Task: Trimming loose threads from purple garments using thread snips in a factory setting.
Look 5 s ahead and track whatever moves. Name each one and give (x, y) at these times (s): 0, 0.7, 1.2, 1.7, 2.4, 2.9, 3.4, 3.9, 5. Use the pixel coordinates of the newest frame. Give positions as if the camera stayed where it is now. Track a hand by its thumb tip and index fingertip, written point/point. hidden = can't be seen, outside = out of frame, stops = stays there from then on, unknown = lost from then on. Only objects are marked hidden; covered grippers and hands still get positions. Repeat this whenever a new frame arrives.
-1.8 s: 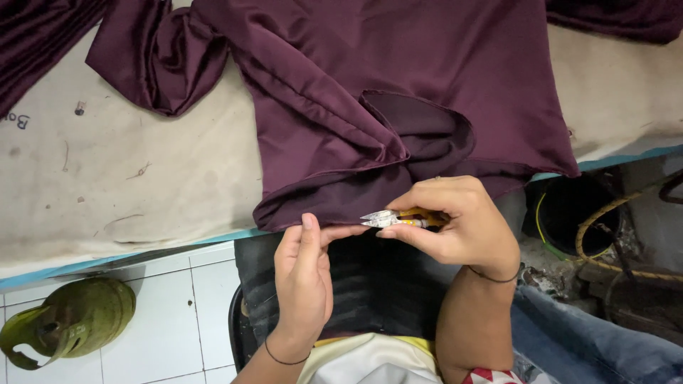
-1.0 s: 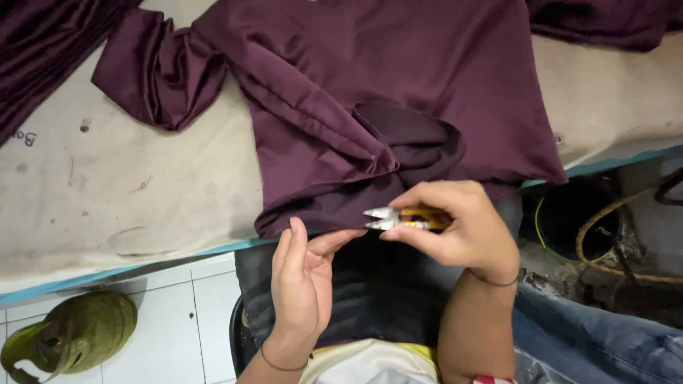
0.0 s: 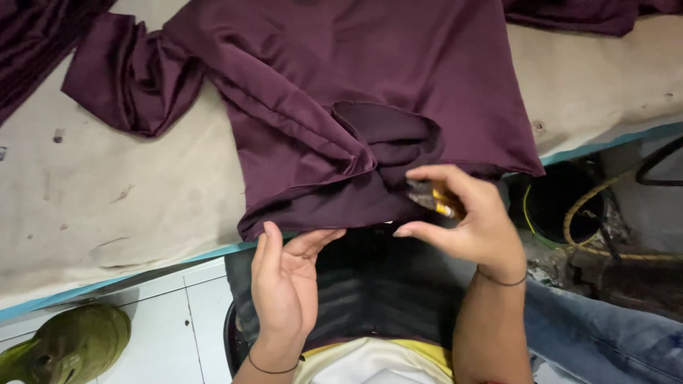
purple satin long-sleeved blouse: (365, 98) (362, 101) (362, 104) (367, 108) (367, 109) (369, 108) (374, 105) (366, 99) (331, 98)
yellow thread snips: (435, 202) (423, 229) (428, 233) (428, 233) (427, 238) (427, 238) (528, 209) (544, 189) (454, 192)
left hand: (270, 226)/(327, 232) (350, 218)/(368, 210) (359, 219)/(368, 221) (368, 230)/(375, 237) (377, 240)/(385, 243) (377, 239)/(385, 245) (350, 230)/(356, 238) (290, 219)/(299, 220) (200, 194)/(203, 193)
right hand: (397, 234)/(409, 179) (407, 218)/(406, 215) (421, 239)/(413, 216) (408, 247)/(422, 224) (407, 251)/(422, 233) (410, 244)/(421, 234) (497, 208)/(508, 191) (520, 176)/(518, 173) (421, 190)/(422, 192)

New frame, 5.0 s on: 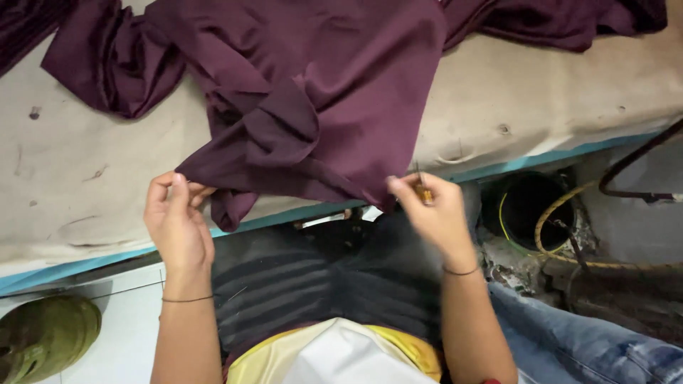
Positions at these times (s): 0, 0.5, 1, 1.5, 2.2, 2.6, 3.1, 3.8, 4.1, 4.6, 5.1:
purple satin long-sleeved blouse: (309, 91) (292, 87) (295, 106) (294, 97) (295, 120) (289, 128) (303, 128) (254, 189) (231, 198) (213, 195) (161, 266)
yellow thread snips: (423, 188) (470, 47) (544, 165) (506, 193) (549, 189) (597, 214) (532, 212) (480, 181) (425, 86) (347, 68) (347, 68)
left hand: (175, 177)/(179, 177) (110, 128)/(99, 138) (69, 145)/(67, 151) (280, 219)/(279, 227) (247, 242)/(267, 246) (226, 264)/(246, 271) (243, 262)/(233, 271) (171, 321)/(145, 320) (204, 260)/(145, 216) (286, 161)/(293, 148) (135, 315)/(151, 302)
right hand: (392, 184)/(394, 187) (419, 61)/(447, 86) (526, 138)/(529, 155) (480, 173)/(494, 178) (519, 171)/(521, 182) (563, 179)/(568, 194) (473, 183)/(487, 203) (459, 156)/(433, 164) (419, 97)/(413, 94) (348, 217)/(353, 169) (258, 253)/(234, 181)

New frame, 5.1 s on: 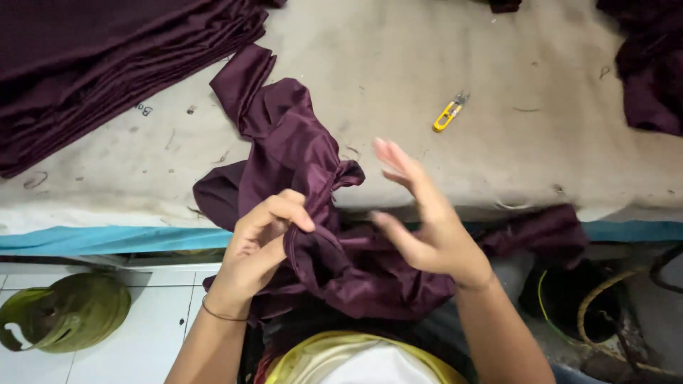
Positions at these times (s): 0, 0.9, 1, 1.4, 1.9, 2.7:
purple satin long-sleeved blouse: (304, 213) (327, 173) (323, 178) (358, 198) (349, 194) (362, 129)
left hand: (299, 232)/(307, 228) (174, 148)/(194, 142) (168, 112)/(151, 101) outside (149, 95)/(145, 96) (255, 139)/(235, 133)
right hand: (376, 219)/(381, 159) (554, 97)/(547, 101) (549, 119)/(550, 116) outside (673, 39)/(670, 27) (475, 140)/(490, 144)

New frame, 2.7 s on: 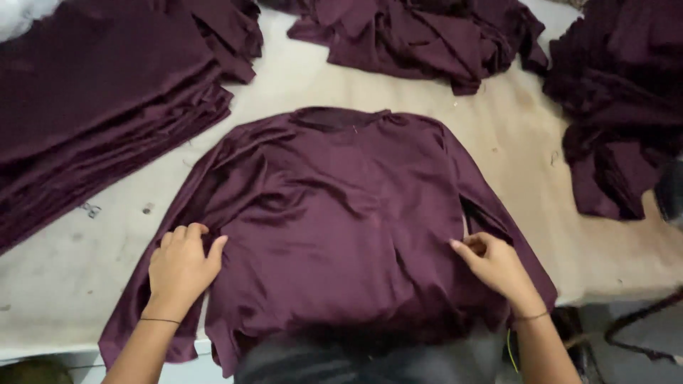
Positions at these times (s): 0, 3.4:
purple satin long-sleeved blouse: (339, 224) outside
left hand: (225, 242)/(202, 234) outside
right hand: (452, 245)/(465, 243) outside

